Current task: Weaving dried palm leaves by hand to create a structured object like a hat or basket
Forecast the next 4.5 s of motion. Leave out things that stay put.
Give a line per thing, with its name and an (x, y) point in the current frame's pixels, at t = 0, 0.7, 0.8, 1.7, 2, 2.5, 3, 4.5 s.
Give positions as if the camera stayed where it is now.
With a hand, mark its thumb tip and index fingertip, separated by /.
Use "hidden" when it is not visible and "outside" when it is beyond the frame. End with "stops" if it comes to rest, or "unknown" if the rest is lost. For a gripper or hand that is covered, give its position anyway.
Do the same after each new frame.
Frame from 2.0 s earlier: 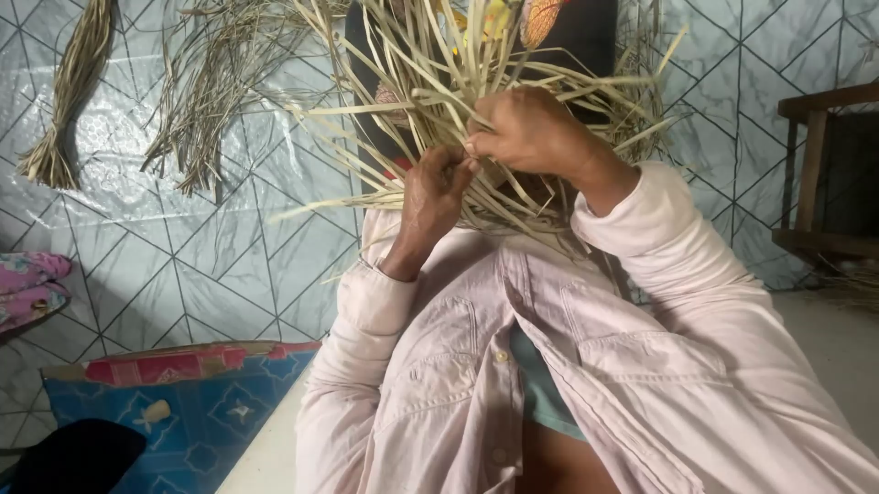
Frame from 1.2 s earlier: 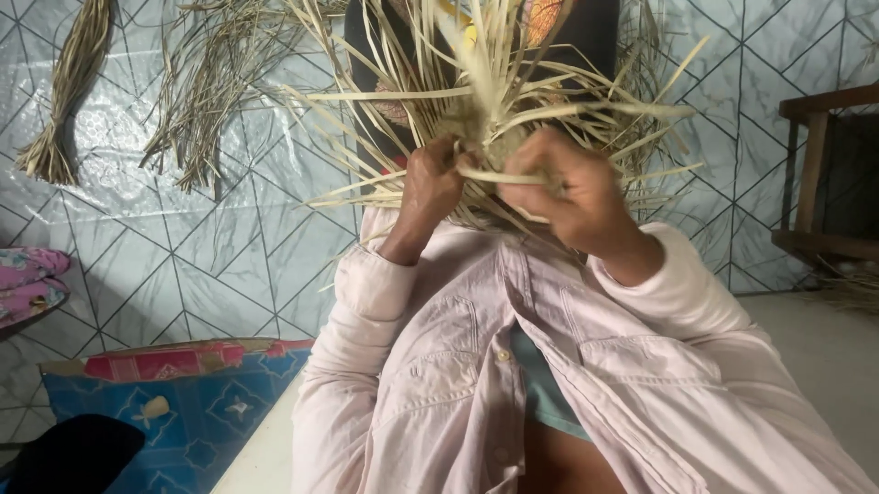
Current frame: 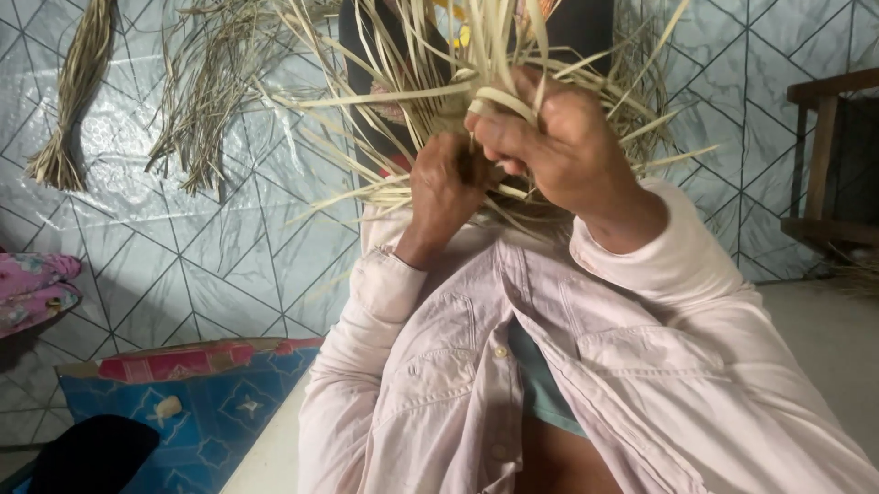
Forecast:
left hand: (485, 159)/(469, 158) (477, 153)/(466, 157) (484, 149)/(475, 158) (487, 147)/(481, 163) (469, 139)/(462, 130) (478, 138)/(479, 138) (468, 95)/(447, 116) (463, 161)/(471, 156)
right hand: (485, 131)/(474, 124) (491, 139)/(502, 144) (489, 142)/(494, 127) (498, 171)/(505, 166) (614, 170)/(626, 141) (785, 290)/(771, 281) (502, 186)/(508, 148) (464, 127)/(475, 127)

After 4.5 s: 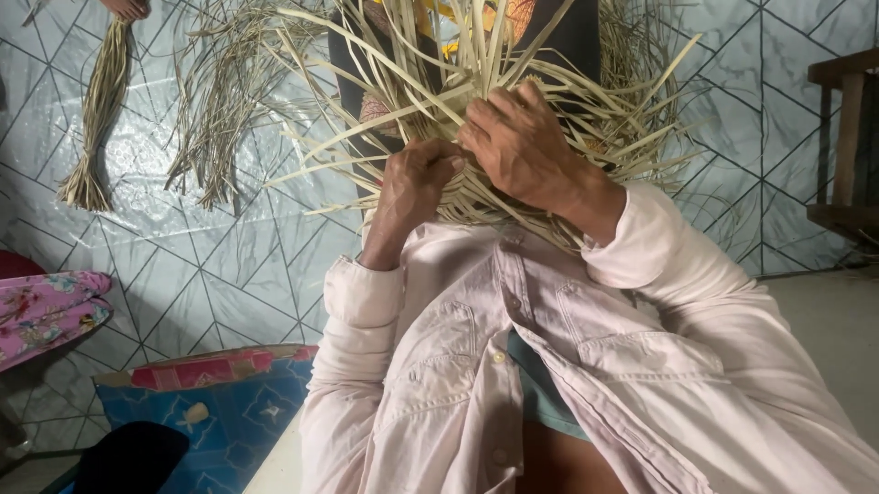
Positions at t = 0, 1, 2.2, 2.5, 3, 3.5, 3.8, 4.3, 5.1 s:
partly woven palm-leaf basket: (474, 144) (476, 139) (464, 163) (463, 163) (471, 148) (475, 139) (485, 121) (450, 120) (455, 129)
left hand: (459, 163)/(467, 157) (466, 165)/(467, 164) (305, 226)/(306, 224) (242, 247)/(227, 222) (369, 268)/(369, 255) (366, 169)/(407, 181) (446, 61)/(429, 60) (338, 41)/(312, 48) (458, 158)/(451, 158)
right hand: (457, 130)/(469, 129) (477, 169)/(491, 168) (508, 225)/(530, 226) (514, 230)/(532, 226) (517, 191)/(543, 204) (513, 163)/(544, 169) (540, 141)/(560, 150) (489, 186)/(500, 179) (459, 198)/(476, 194)

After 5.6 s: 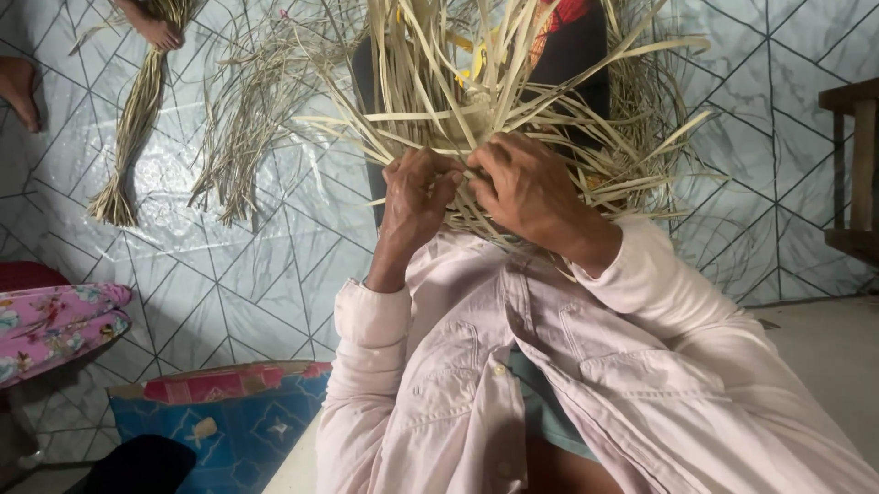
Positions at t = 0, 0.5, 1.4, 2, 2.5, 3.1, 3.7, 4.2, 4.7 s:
left hand: (462, 175)/(460, 170) (453, 170)/(447, 172) (460, 171)/(462, 170) (447, 172)/(451, 172) (465, 184)/(463, 182) (470, 181)/(468, 185) (473, 188)/(470, 189) (473, 198)/(470, 188) (417, 247)/(431, 253)
right hand: (474, 179)/(473, 161) (459, 147)/(462, 144) (472, 167)/(481, 178) (477, 194)/(490, 200) (509, 182)/(492, 168) (492, 165)/(488, 164) (544, 171)/(535, 175) (343, 334)/(302, 333) (507, 164)/(507, 150)

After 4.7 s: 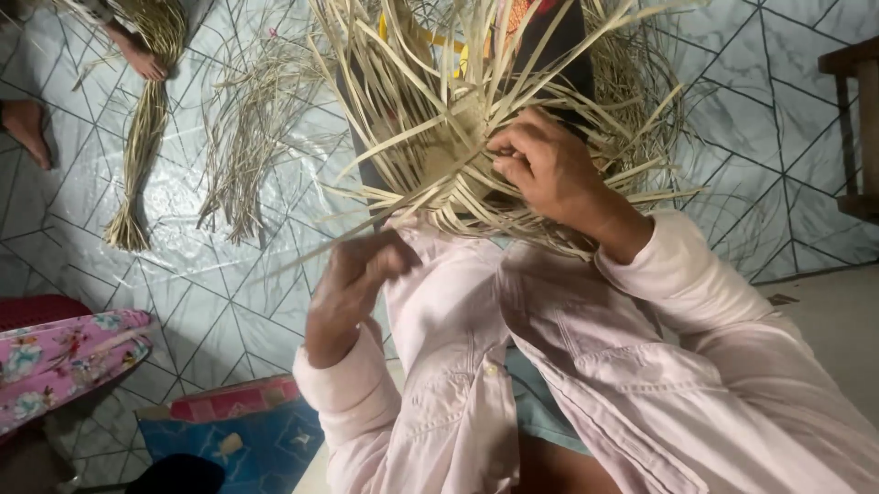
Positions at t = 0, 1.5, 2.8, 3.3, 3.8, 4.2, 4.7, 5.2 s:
partly woven palm-leaf basket: (460, 154) (456, 154) (461, 161) (463, 157) (460, 165) (463, 171) (460, 167) (459, 161)
left hand: (401, 256)/(420, 260) (441, 192)/(445, 185) (446, 190)/(446, 186) (450, 190)/(444, 184) (442, 182)/(441, 189) (445, 199)/(440, 198) (441, 191)/(441, 199) (440, 194)/(433, 202)
right hand: (492, 162)/(491, 148) (482, 174)/(473, 171) (464, 193)/(476, 177) (449, 171)/(476, 188) (468, 201)/(479, 201) (481, 227)/(499, 228) (479, 215)/(479, 214) (424, 186)/(441, 172)

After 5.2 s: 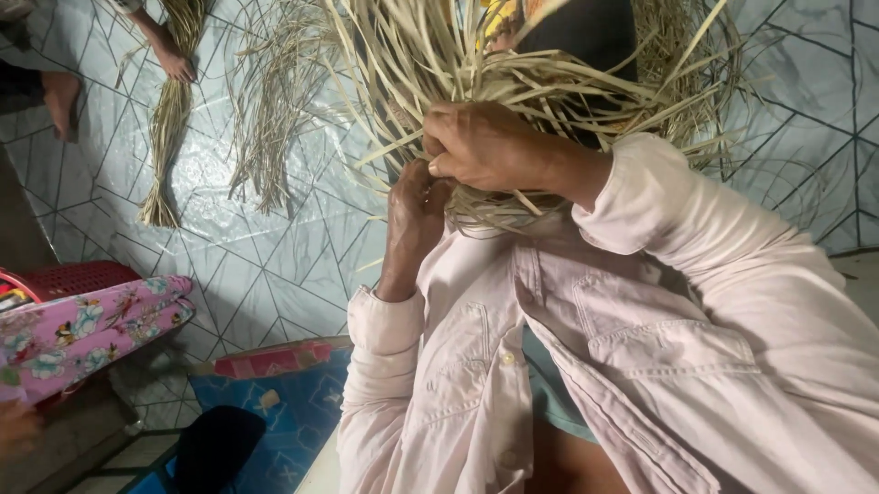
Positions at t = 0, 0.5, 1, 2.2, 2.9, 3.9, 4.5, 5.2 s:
left hand: (450, 176)/(444, 185) (455, 167)/(459, 174) (464, 173)/(463, 167) (475, 187)/(473, 187) (477, 174)/(480, 177) (483, 154)/(485, 152) (481, 172)/(482, 180) (491, 173)/(482, 183)
right hand: (433, 168)/(451, 152) (475, 192)/(484, 185) (487, 185)/(502, 180) (448, 144)/(456, 179) (442, 149)/(462, 140) (517, 173)/(532, 155) (522, 192)/(530, 188) (497, 189)/(515, 208)

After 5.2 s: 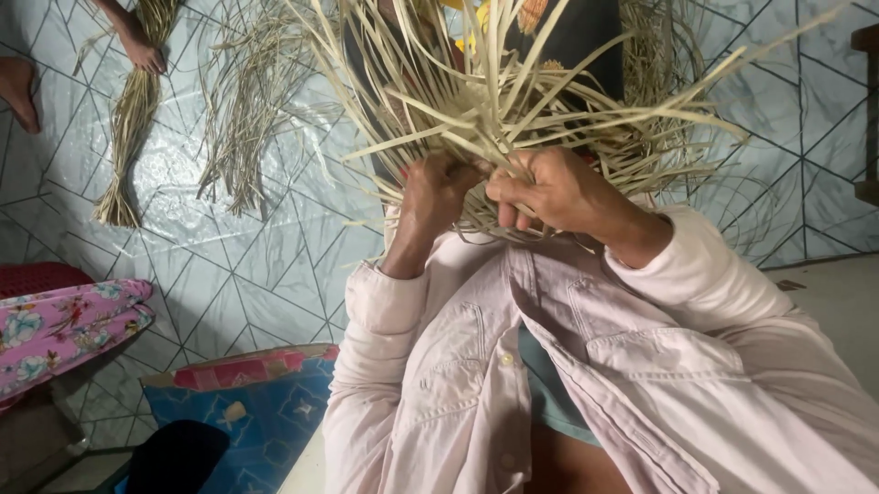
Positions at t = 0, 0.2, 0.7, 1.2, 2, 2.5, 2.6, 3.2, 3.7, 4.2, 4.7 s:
left hand: (484, 176)/(474, 186) (487, 177)/(475, 179) (478, 165)/(471, 175) (478, 151)/(467, 173) (487, 148)/(483, 138) (437, 91)/(443, 79) (372, 65)/(380, 57) (489, 175)/(481, 168) (469, 175)/(458, 183) (475, 170)/(469, 170) (445, 188)/(444, 182)
right hand: (491, 190)/(508, 210) (479, 154)/(492, 176) (505, 161)/(504, 147) (506, 178)/(502, 169) (729, 344)/(741, 315) (515, 177)/(521, 175) (518, 181)/(521, 182) (502, 151)/(486, 150) (493, 157)/(484, 162) (505, 176)/(510, 151) (493, 171)/(496, 140)

